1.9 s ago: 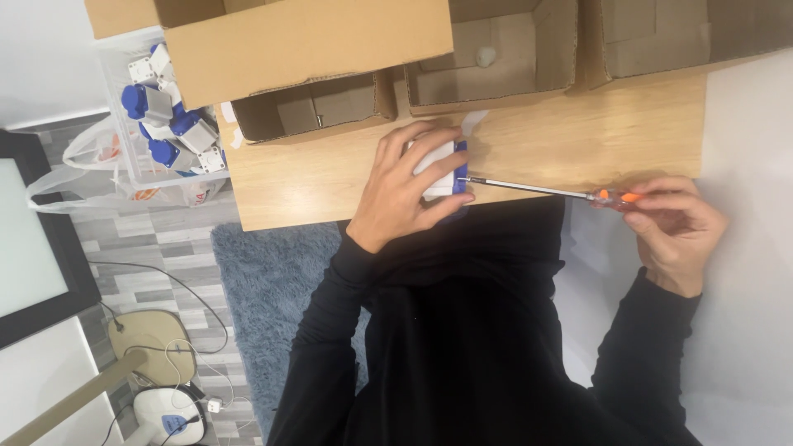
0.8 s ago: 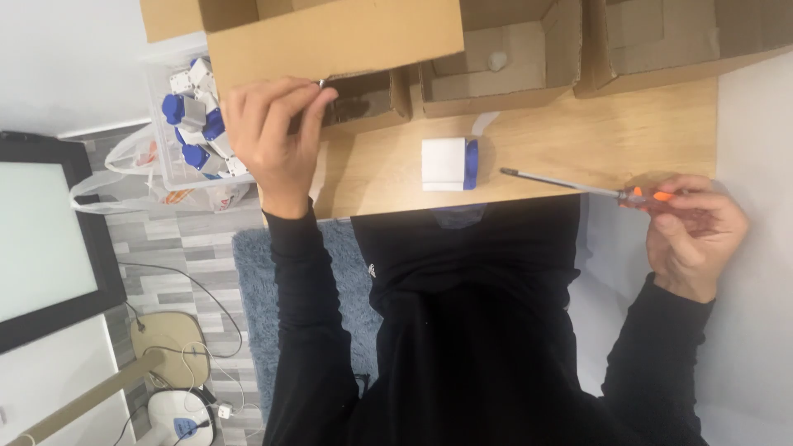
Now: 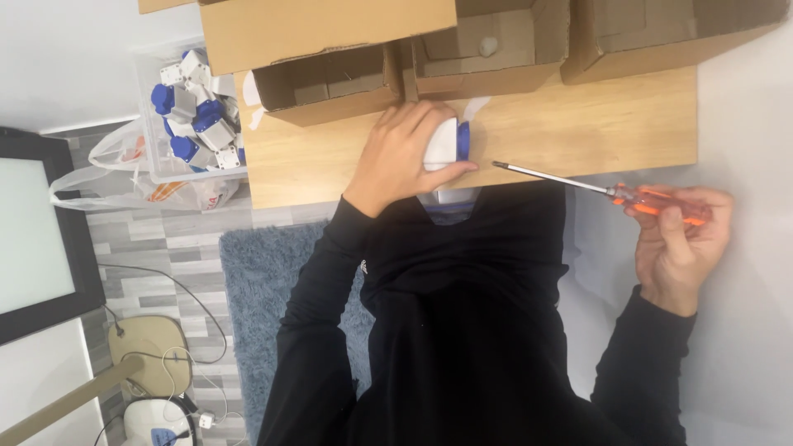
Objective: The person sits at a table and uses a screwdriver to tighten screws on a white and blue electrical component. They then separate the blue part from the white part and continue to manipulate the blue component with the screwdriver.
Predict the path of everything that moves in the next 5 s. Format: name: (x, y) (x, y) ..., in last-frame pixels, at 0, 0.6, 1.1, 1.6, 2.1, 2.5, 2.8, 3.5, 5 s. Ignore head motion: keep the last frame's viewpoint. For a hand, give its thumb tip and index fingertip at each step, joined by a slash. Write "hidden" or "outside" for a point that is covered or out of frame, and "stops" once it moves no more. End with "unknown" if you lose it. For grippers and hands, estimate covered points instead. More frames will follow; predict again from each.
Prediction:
orange-handled screwdriver: (607, 191) (601, 186) (593, 186) (587, 182) (583, 190) stops
left hand: (474, 166)/(450, 121) (478, 165)/(459, 131) (478, 171)/(462, 152) (472, 170)/(464, 154) (461, 166)/(469, 153) stops
right hand: (667, 204)/(681, 198) (673, 186)/(683, 183) (663, 187)/(678, 181) (654, 181)/(666, 177) (643, 182)/(646, 184) (614, 207)/(641, 190) (636, 179)/(627, 186) (633, 180)/(618, 187) (622, 201)/(626, 187)

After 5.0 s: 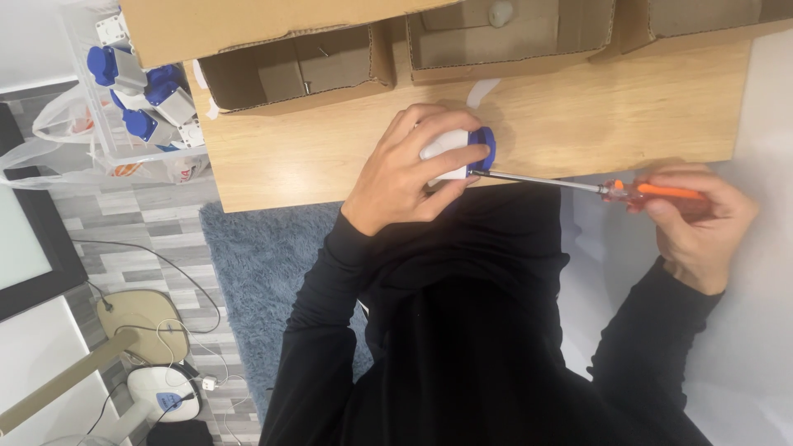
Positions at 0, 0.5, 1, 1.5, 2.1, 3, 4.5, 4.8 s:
orange-handled screwdriver: (597, 188) (597, 190) (598, 185) (599, 185) (602, 185) (598, 186) (627, 190) (630, 189)
small metal screw: (472, 172) (475, 171) (476, 172) (477, 173) (479, 174) (474, 172) hidden (312, 64)
left hand: (467, 169)/(483, 154) (469, 168)/(484, 153) (468, 167)/(483, 153) (467, 168)/(484, 154) (470, 171)/(483, 155) (465, 171)/(482, 154) (390, 129)/(380, 131) (305, 67)/(289, 89)
right hand: (647, 200)/(652, 182) (651, 184)/(641, 182) (663, 182)/(642, 176) (633, 207)/(659, 183) (636, 204)/(663, 190) (667, 180)/(645, 180) (692, 210)/(690, 207) (697, 214)/(690, 207)

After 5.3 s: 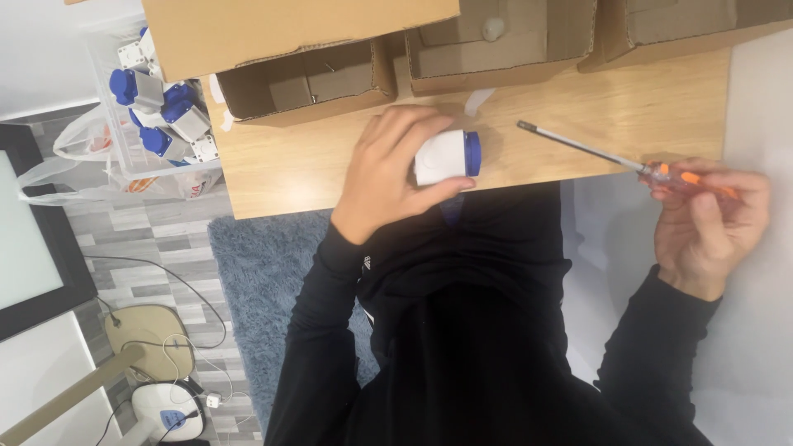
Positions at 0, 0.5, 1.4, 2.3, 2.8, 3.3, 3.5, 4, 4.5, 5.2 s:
orange-handled screwdriver: (634, 166) (636, 179) (599, 185) (591, 183) (596, 181) (586, 181) (588, 179) (590, 181) stops
left hand: (472, 185)/(449, 125) (483, 192)/(466, 138) (466, 170)/(468, 158) (466, 171)/(476, 159) stops
right hand: (701, 192)/(710, 186) (726, 187)/(720, 180) (684, 185)/(682, 177) (672, 173)/(666, 175) (681, 174)/(672, 175) (682, 174)/(650, 176) (679, 167)/(652, 173) (676, 173)/(653, 174) (640, 202)/(650, 184) (639, 205)/(658, 182)

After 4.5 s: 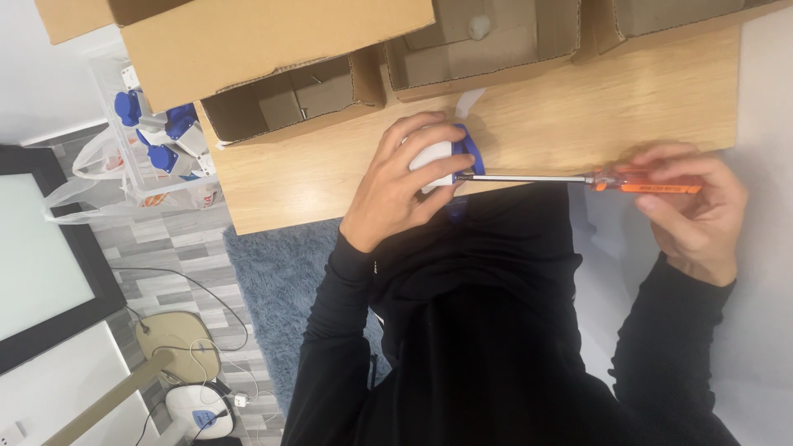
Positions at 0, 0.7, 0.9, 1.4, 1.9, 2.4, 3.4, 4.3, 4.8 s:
right hand: (643, 196)/(654, 177) (642, 199)/(662, 175) (653, 170)/(635, 170) (636, 193)/(643, 168) (628, 197)/(647, 179) (638, 189)/(648, 174) (652, 202)/(646, 168) (653, 179)/(636, 173) (670, 192)/(660, 181)

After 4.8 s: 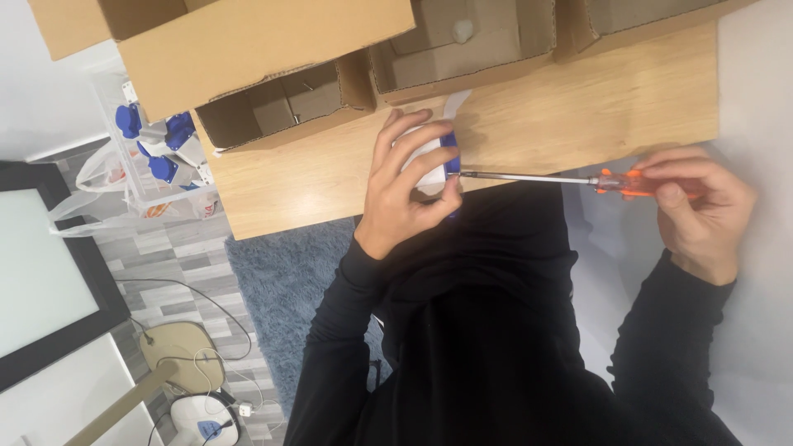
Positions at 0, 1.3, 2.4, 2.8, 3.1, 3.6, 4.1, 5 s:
orange-handled screwdriver: (589, 181) (602, 141) (560, 118) (561, 119) (547, 147) stops
white socket base: (426, 162) (418, 160) (442, 159) (444, 162) (447, 164) (425, 172) stops
blue socket cover with black core: (450, 152) (449, 157) (437, 152) (438, 155) (437, 157) (442, 203) (214, 237) hidden
black gasket: hidden hidden hidden hidden hidden (461, 182) (613, 68) outside
left hand: (456, 171)/(456, 158) (328, 120)/(305, 136) (465, 180)/(456, 115) (468, 184)/(452, 130) (468, 196)/(448, 133) (471, 243)/(445, 173) (254, 278)/(180, 213) outside
right hand: (661, 185)/(651, 174) (665, 150)/(665, 145) (588, 123)/(592, 116) (562, 130)/(577, 116) (488, 149)/(484, 126) (461, 158)/(456, 147) (665, 67)/(676, 63) (777, 2)/outside

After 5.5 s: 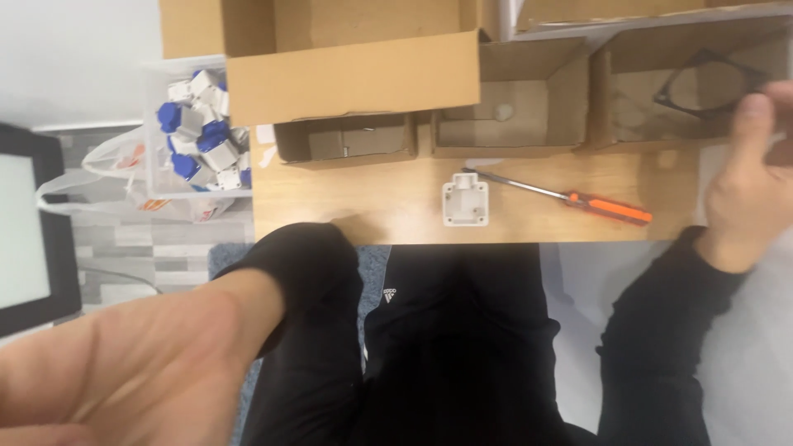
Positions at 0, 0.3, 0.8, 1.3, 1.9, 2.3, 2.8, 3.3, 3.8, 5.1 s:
orange-handled screwdriver: (561, 196) (561, 196) (568, 183) (620, 165) outside outside outside outside outside outside
blue socket cover with black core: hidden hidden (24, 397) hidden outside outside outside outside outside outside
black gasket: (709, 85) (639, 91) (639, 91) (639, 91) hidden hidden hidden hidden hidden hidden
left hand: (31, 363)/(6, 280) outside (36, 179)/(70, 75) unknown
right hand: (762, 100)/(769, 90) (721, 112)/(731, 98) (520, 172)/(515, 168) (621, 160)/(615, 149) outside/(674, 21) outside/(661, 57) outside outside outside outside

